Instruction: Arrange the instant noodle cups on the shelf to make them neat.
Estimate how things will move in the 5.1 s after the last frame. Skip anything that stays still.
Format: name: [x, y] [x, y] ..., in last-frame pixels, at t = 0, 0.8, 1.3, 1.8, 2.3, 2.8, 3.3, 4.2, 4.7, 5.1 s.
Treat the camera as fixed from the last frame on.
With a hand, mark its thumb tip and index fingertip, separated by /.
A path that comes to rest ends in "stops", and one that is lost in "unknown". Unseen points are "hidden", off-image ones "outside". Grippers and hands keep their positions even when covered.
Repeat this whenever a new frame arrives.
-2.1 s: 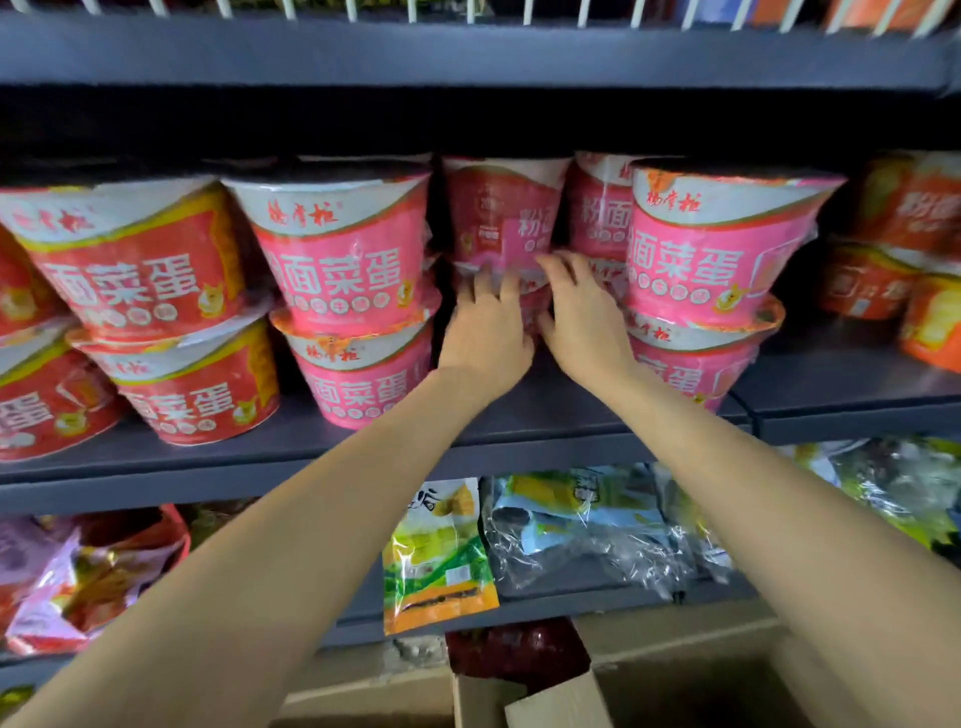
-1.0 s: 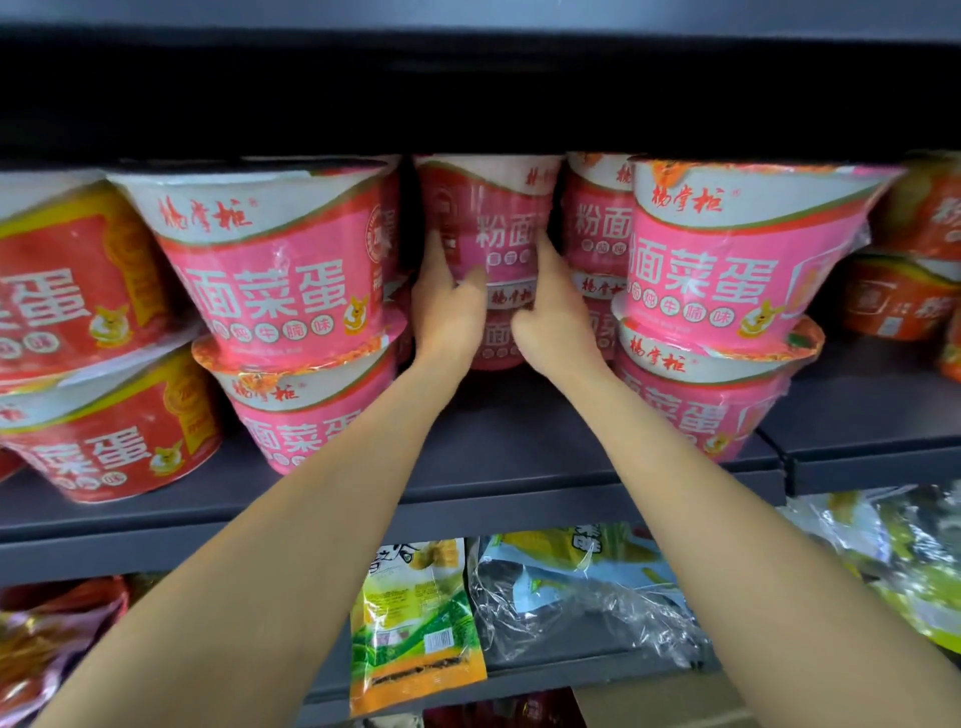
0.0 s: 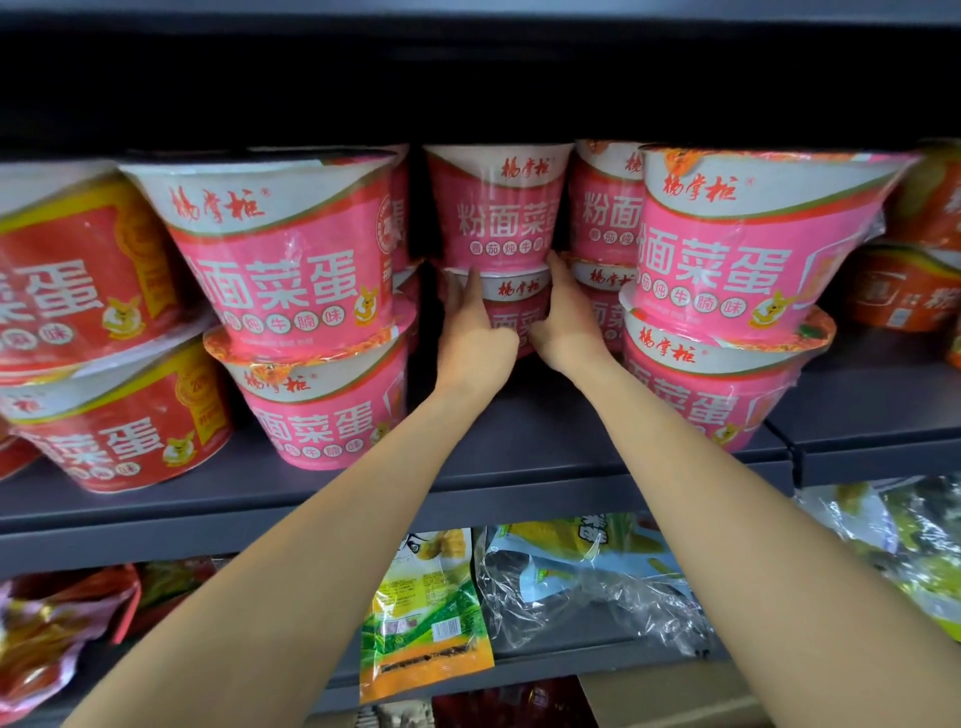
stack of two pink noodle cups: [500, 243] [498, 245] [529, 236] [529, 236] hidden hidden hidden hidden hidden hidden
stack of two pink noodle cups: [736, 293] [736, 293] [726, 293] [618, 298] [505, 298] [514, 295] [513, 294] [503, 296] stops
stack of two pink noodle cups: [607, 240] [607, 240] [607, 240] [607, 240] [607, 240] [607, 240] [607, 240] [607, 240] [607, 240] [634, 236]
left hand: [519, 303]/[489, 251] [498, 330]/[488, 279] [660, 306]/[619, 287] [570, 366]/[542, 305] [499, 405]/[441, 311] [492, 346]/[450, 243] [486, 381]/[442, 295] [449, 534]/[476, 441] [733, 399]/[717, 329] [656, 322]/[629, 257]
right hand: [505, 283]/[523, 255] [544, 354]/[555, 266] [797, 394]/[845, 329] [660, 311]/[669, 282] [545, 314]/[567, 289] [547, 287]/[583, 250] [554, 318]/[577, 260] [688, 455]/[663, 390] [797, 347]/[787, 310] [658, 285]/[662, 250]

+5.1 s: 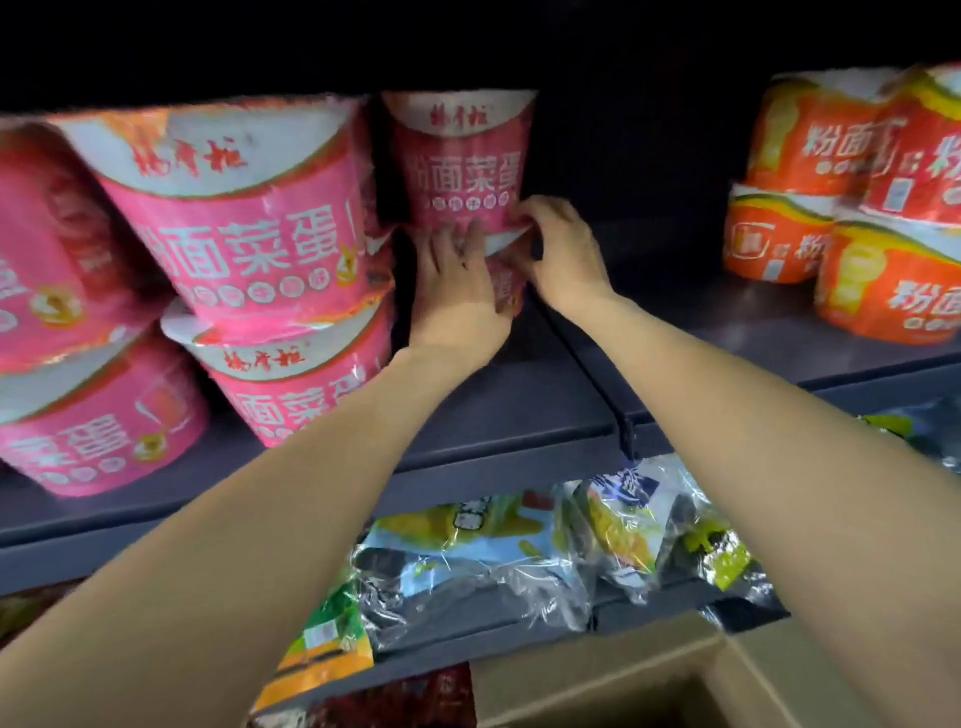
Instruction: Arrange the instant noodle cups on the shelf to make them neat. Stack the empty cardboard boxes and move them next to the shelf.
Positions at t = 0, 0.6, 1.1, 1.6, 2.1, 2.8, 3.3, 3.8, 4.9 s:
stack of two pink noodle cups: [466, 200] [503, 235] [489, 252] [487, 253] [504, 250] [495, 257] [491, 261] [491, 261] hidden
left hand: [497, 294]/[462, 224] [486, 328]/[494, 252] [492, 375]/[432, 261] [463, 327]/[395, 203] [492, 290]/[441, 180] [480, 368]/[432, 250] [366, 460]/[372, 371] unknown
right hand: [506, 253]/[510, 214] [580, 280]/[587, 260] [547, 271]/[558, 239] [582, 242]/[603, 177] [556, 255]/[588, 158] [521, 323]/[529, 246] [513, 427]/[504, 332] outside outside

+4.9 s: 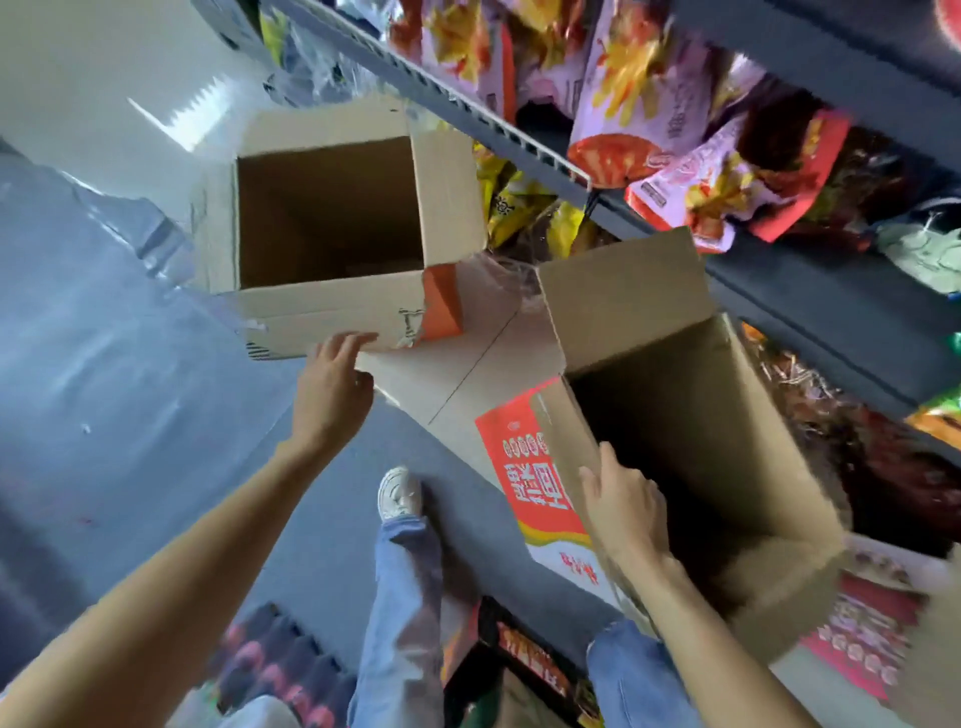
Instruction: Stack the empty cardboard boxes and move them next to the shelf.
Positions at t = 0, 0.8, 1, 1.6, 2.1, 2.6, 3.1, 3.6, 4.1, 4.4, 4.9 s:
cardboard box with orange print: [338, 233] [189, 313] [97, 323] [31, 224] [76, 171] [73, 171] [50, 179] [76, 148] stops
cardboard box with red print: [676, 458] [437, 335] [361, 277] [220, 120] [203, 64] [209, 86] [171, 73] stops
left hand: [352, 376]/[365, 335] [132, 291]/[140, 303] [48, 258]/[67, 278] outside [20, 39]/[28, 39] [34, 59]/[16, 56] [22, 45]/[19, 53] outside outside/[25, 54] [68, 257]/[111, 265] [618, 446]/[642, 443]
right hand: [583, 459]/[596, 437] [283, 313]/[301, 315] [168, 230]/[188, 235] outside outside [128, 44]/outside outside outside [81, 96]/[104, 84] [205, 517]/[267, 500] outside

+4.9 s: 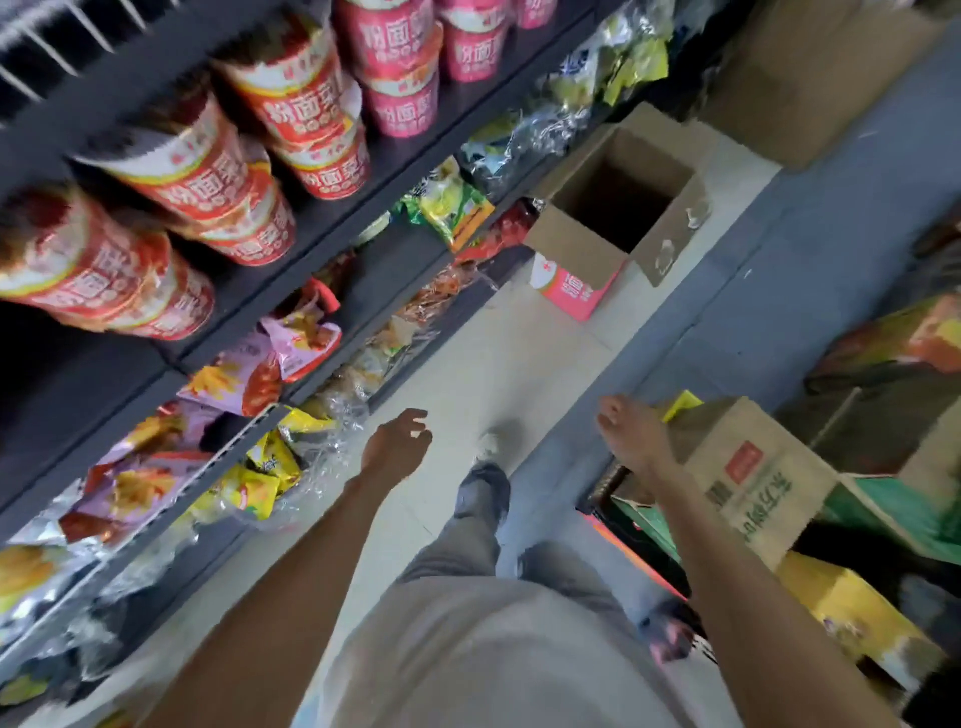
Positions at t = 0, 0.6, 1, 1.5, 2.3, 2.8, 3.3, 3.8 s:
cardboard box with pink print: [616, 210] [616, 210] [614, 206] [596, 276] [305, 567] outside outside outside
left hand: [425, 431]/[428, 417] [601, 216]/[576, 224] [594, 243]/[572, 241] [545, 317]/[523, 306] [299, 724]/outside outside outside outside
right hand: [604, 416]/[593, 416] [654, 223]/[664, 225] [632, 247]/[642, 248] [657, 249]/[668, 236] [352, 500]/[334, 458] [143, 677]/[113, 651] outside outside

